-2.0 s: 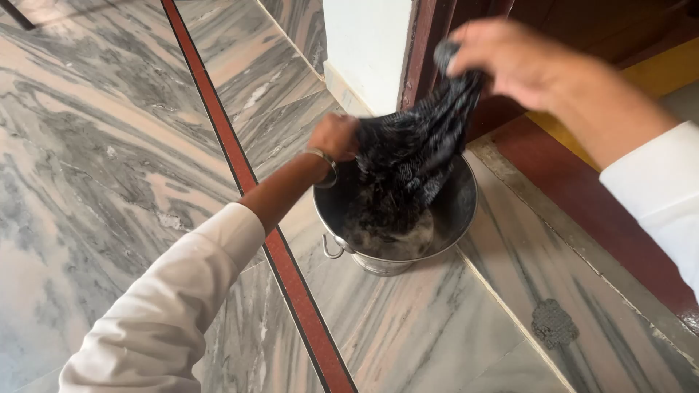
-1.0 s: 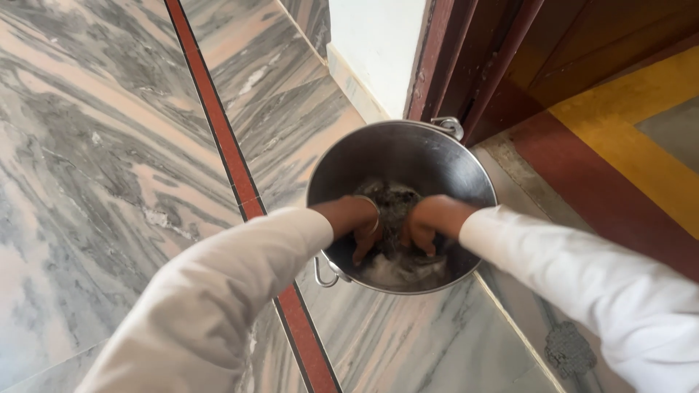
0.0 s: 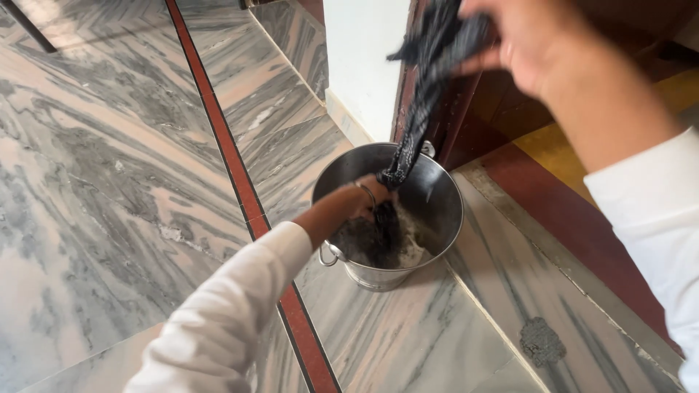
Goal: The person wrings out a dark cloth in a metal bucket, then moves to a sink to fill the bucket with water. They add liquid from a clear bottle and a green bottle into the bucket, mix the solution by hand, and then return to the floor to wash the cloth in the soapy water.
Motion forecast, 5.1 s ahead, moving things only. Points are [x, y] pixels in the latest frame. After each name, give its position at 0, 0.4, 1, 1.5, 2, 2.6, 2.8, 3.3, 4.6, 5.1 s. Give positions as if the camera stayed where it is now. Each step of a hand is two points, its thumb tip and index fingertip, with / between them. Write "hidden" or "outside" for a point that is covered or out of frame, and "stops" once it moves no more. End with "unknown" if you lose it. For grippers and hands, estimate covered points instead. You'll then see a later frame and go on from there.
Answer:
dark cloth: [421, 115] [391, 159] [389, 154] [394, 159] [406, 171] [395, 188] [392, 174] [404, 179] [405, 160] [388, 159]
left hand: [396, 196]/[391, 196] [395, 113]/[395, 117] [412, 207]/[395, 168] [387, 158]/[387, 145] [371, 190]/[396, 168] [382, 182]/[393, 143] [385, 198]/[387, 121] [383, 171]/[405, 131] [386, 157]/[391, 137] [380, 170]/[379, 144]

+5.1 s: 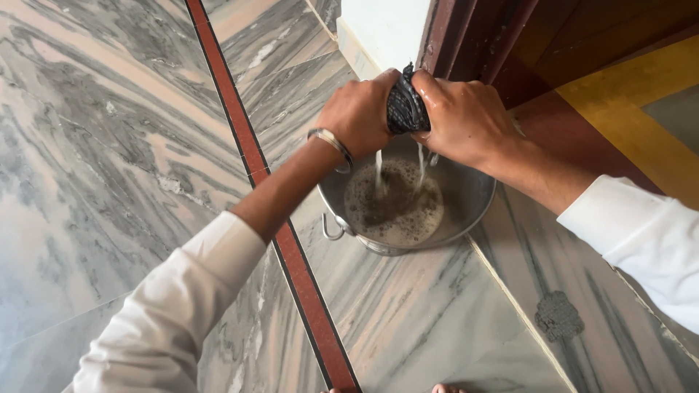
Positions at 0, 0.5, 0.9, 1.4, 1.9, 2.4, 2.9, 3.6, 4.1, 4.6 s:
dark cloth: [405, 106] outside outside hidden hidden hidden hidden outside outside outside
metal bucket: [405, 181] [405, 181] [405, 181] [402, 169] outside outside outside outside outside outside
left hand: [394, 119]/[395, 86] [263, 65]/[235, 38] [249, 53]/[214, 26] outside unknown
right hand: [409, 125]/[416, 79] [347, 101]/[347, 103] [325, 177]/[329, 186] [396, 129]/[393, 145] outside outside outside outside outside outside

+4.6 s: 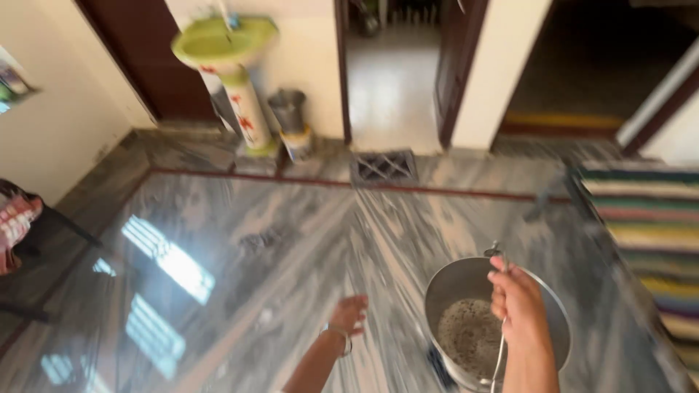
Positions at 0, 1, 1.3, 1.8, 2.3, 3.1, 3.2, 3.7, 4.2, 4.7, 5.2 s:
metal bucket: [491, 323] [194, 45] [194, 52] [166, 41] [167, 38] [159, 21] [158, 18] [155, 0] [167, 3] [175, 7] [190, 6]
left hand: [363, 300]/[366, 295] [206, 128]/[218, 134] [170, 100]/[182, 106] [113, 58]/[129, 68] [114, 44]/[128, 58] [103, 16]/[119, 29] [102, 10]/[118, 23] outside [128, 7]/[130, 13] outside outside
right hand: [492, 274]/[490, 259] [192, 18]/[186, 20] outside outside outside outside outside outside outside outside outside

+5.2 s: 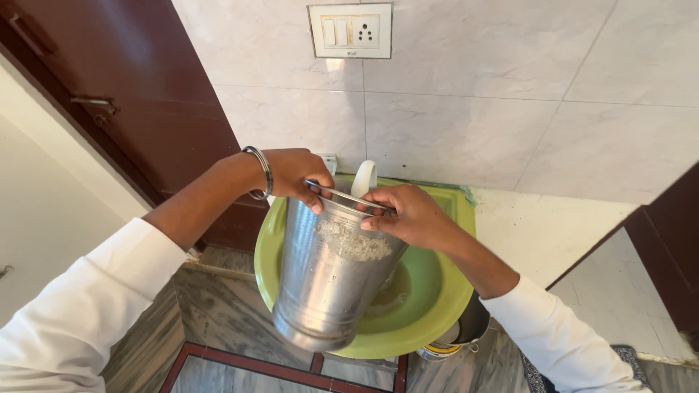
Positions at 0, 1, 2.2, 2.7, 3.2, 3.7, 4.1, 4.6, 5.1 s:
metal bucket: [336, 265] [355, 225] [361, 227] [358, 228] [357, 221] [329, 228] [302, 247] [309, 244] [358, 219]
left hand: [319, 215]/[321, 204] [326, 280]/[333, 272] [331, 281]/[338, 275] [319, 272]/[328, 269] [318, 262]/[319, 256] [326, 213]/[325, 211] [397, 201]/[371, 188] [389, 201]/[375, 198] [326, 259]/[322, 252]
right hand: [362, 227]/[357, 212] [376, 283]/[366, 273] [397, 197]/[388, 199] [407, 237]/[417, 223] [426, 249]/[434, 226] [417, 236]/[413, 232] [399, 264]/[374, 276] [405, 257]/[380, 269] [421, 242]/[418, 228]

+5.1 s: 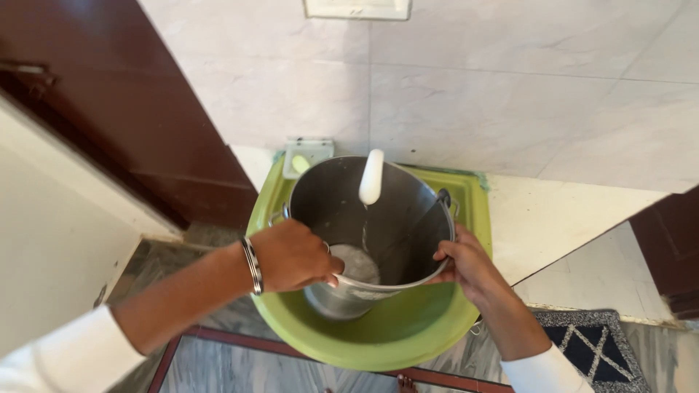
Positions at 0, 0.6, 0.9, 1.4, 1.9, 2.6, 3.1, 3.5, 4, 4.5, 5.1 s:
metal bucket: [369, 233] [370, 240] [363, 237] [367, 239] [371, 240] [361, 249] stops
clear plastic bottle with label: outside outside outside outside outside outside outside outside outside outside [119, 353]
left hand: [334, 286]/[328, 274] [333, 296]/[337, 291] [335, 298]/[340, 292] [342, 300]/[344, 293] [353, 308]/[353, 283] [196, 308]/[184, 262] outside outside outside outside outside/[20, 323]
right hand: [439, 249]/[432, 229] [430, 249]/[427, 217] [428, 227]/[426, 212] [406, 192]/[406, 198] [438, 194]/[434, 189] [221, 253]/[218, 235] outside outside outside outside [64, 364]/[100, 332]

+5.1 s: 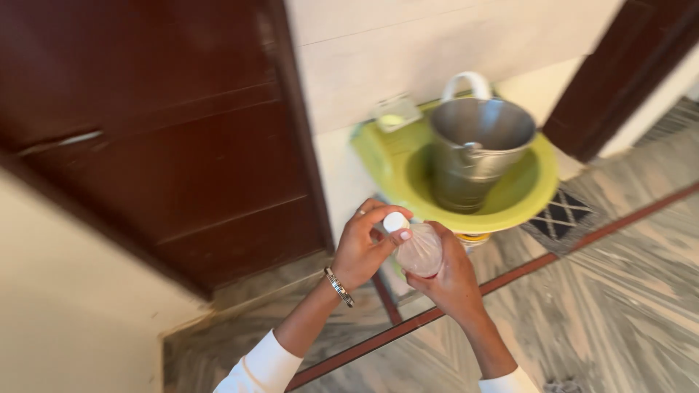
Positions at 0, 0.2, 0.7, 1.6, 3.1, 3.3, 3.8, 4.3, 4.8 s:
clear plastic bottle with label: [426, 253] [484, 224] [558, 154] [579, 134] [391, 290] [286, 352] outside outside outside
white bottle cap: [395, 224] [454, 184] [517, 95] [492, 82] [351, 244] [213, 351] outside outside outside
left hand: [411, 232]/[409, 214] [467, 194]/[451, 186] [515, 118]/[518, 109] [492, 105]/[487, 99] [341, 239]/[328, 215] [243, 309]/[228, 279] outside outside outside
right hand: [404, 275]/[429, 222] [463, 242]/[489, 193] [538, 168]/[557, 120] [556, 144]/[560, 101] [373, 310]/[366, 239] [280, 378]/[272, 298] outside outside outside

